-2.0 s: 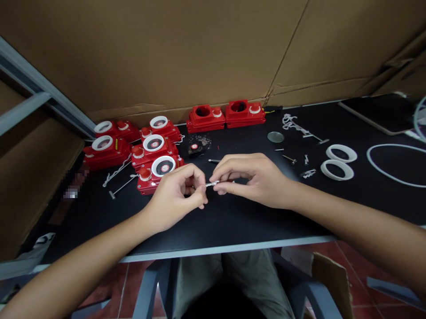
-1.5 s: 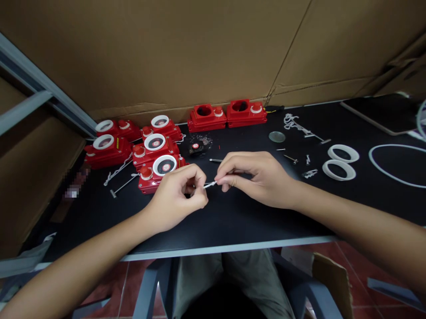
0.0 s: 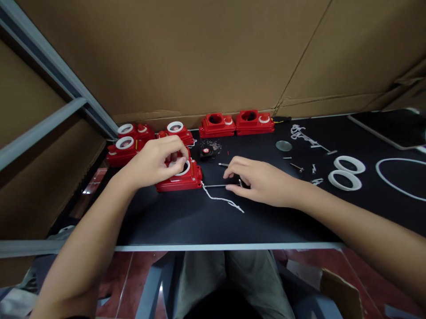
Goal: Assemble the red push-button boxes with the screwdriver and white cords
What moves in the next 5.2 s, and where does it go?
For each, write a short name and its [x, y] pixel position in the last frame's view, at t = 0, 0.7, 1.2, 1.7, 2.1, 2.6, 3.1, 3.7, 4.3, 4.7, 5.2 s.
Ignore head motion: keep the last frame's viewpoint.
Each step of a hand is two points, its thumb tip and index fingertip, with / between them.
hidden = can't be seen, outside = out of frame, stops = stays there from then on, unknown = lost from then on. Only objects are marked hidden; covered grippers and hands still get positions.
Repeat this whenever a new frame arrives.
white cord with small metal hammer: [222, 198] [219, 234] [187, 208] [191, 216] [195, 208] [203, 185] hidden hidden hidden hidden hidden
assembled red push-button box with white ring: [178, 178] [184, 180] [183, 177] [173, 168] [176, 166] [170, 164] [162, 170] stops
red box cover with round hole: [217, 121] [217, 121] [217, 121] [217, 121] [217, 121] [217, 121] [217, 121] [210, 123] [215, 124] [228, 106] [230, 185]
red box base with black switch: [217, 132] [217, 132] [217, 132] [217, 132] [217, 132] [217, 132] [217, 132] [208, 134] [213, 134] [223, 118] [225, 199]
left hand: [183, 162]/[184, 164] [191, 191]/[205, 172] [195, 185]/[206, 185] [197, 236]/[205, 204] [191, 206]/[192, 208] [198, 183]/[203, 183] [192, 180]/[194, 183] stops
right hand: [227, 187]/[226, 182] [237, 212]/[235, 220] [224, 215]/[210, 207] [229, 212]/[224, 212] [236, 167]/[235, 169] [245, 144]/[241, 148] [240, 154]/[235, 156] [204, 135]/[203, 122] [214, 135]/[213, 126] [224, 128]/[219, 96] [230, 204]/[214, 179]

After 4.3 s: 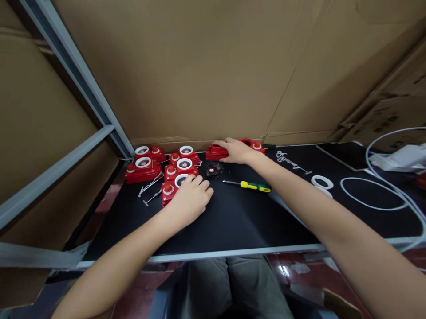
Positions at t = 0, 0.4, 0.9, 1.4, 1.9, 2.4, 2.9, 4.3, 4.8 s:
red box cover with round hole: [218, 148] [231, 136] [236, 198] [239, 180] [242, 213] [245, 213] [245, 212] [236, 215] [236, 216]
red box base with black switch: [216, 156] [228, 145] [236, 208] [238, 191] [237, 183] stops
white plastic ring: [322, 191] [322, 191] [322, 191] [322, 191] [322, 191] [322, 191] [322, 189] [235, 206] [234, 207]
left hand: [202, 198]/[204, 197] [201, 197]/[203, 197] [203, 196]/[203, 197] [206, 197]/[205, 192] [205, 198]/[204, 192] [203, 192]/[202, 194] [225, 201]/[228, 206] [232, 223]/[227, 206] [230, 221]/[225, 210]
right hand: [217, 156]/[216, 149] [228, 152]/[224, 129] [238, 215]/[223, 193] [236, 196]/[228, 172] [237, 224]/[231, 206] [313, 196]/[323, 185] [312, 191]/[322, 181] [232, 224]/[227, 198] [233, 225]/[227, 197]

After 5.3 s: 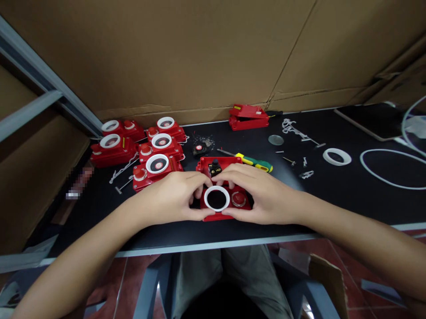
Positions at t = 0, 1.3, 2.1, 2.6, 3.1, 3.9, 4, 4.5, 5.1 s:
right hand: [220, 213]/[212, 187] [224, 209]/[218, 194] [223, 209]/[218, 196] [223, 209]/[218, 195] [223, 209]/[217, 195] [223, 209]/[218, 196] [222, 210]/[219, 196] [223, 209]/[224, 199] [223, 212]/[223, 202]

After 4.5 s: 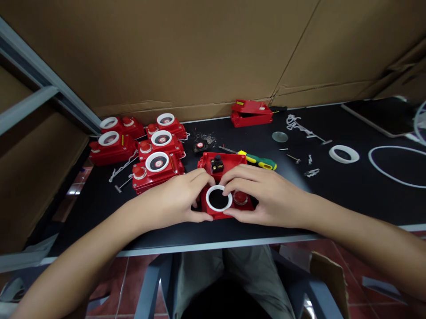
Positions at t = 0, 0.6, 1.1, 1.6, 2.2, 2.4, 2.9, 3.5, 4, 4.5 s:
left hand: [212, 218]/[212, 194] [211, 218]/[212, 194] [211, 219]/[212, 195] [211, 217]/[212, 195] [212, 218]/[213, 194] [212, 218]/[212, 195] [212, 218]/[212, 195] [215, 218]/[213, 192] [216, 215]/[212, 192] [219, 209]/[216, 192]
right hand: [225, 209]/[226, 199] [225, 212]/[225, 201] [225, 213]/[224, 202] [223, 213]/[223, 200] [223, 213]/[222, 197] [223, 212]/[221, 195] [221, 217]/[217, 193] [227, 208]/[220, 192] [223, 211]/[219, 185] [221, 210]/[219, 186]

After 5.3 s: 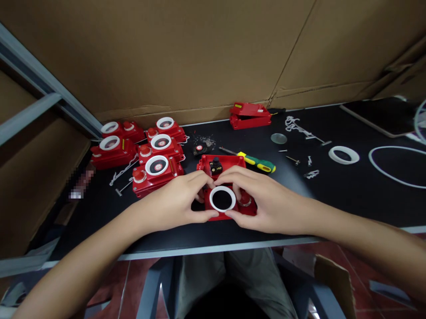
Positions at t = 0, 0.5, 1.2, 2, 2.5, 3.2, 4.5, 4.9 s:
right hand: [226, 212]/[218, 192] [225, 212]/[217, 191] [230, 211]/[216, 192] [226, 210]/[218, 190] [221, 215]/[217, 189] [235, 208]/[215, 192] [223, 214]/[217, 180] [230, 209]/[216, 185]

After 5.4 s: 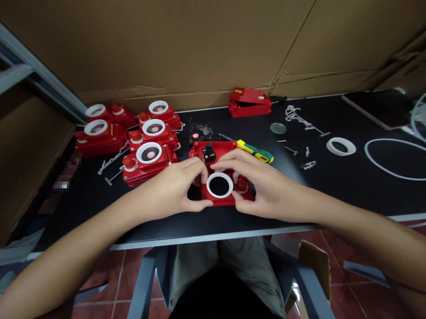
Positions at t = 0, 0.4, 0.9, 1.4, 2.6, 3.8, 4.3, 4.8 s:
left hand: [210, 201]/[205, 188] [211, 203]/[208, 180] [212, 202]/[207, 186] [210, 203]/[210, 182] [212, 201]/[213, 179] [214, 202]/[212, 181] [213, 202]/[209, 179] [212, 203]/[206, 179]
right hand: [233, 195]/[210, 176] [233, 178]/[215, 170] [225, 198]/[214, 176] [233, 184]/[214, 172] [216, 197]/[213, 174] [215, 211]/[217, 174] [217, 210]/[212, 175] [228, 198]/[212, 186]

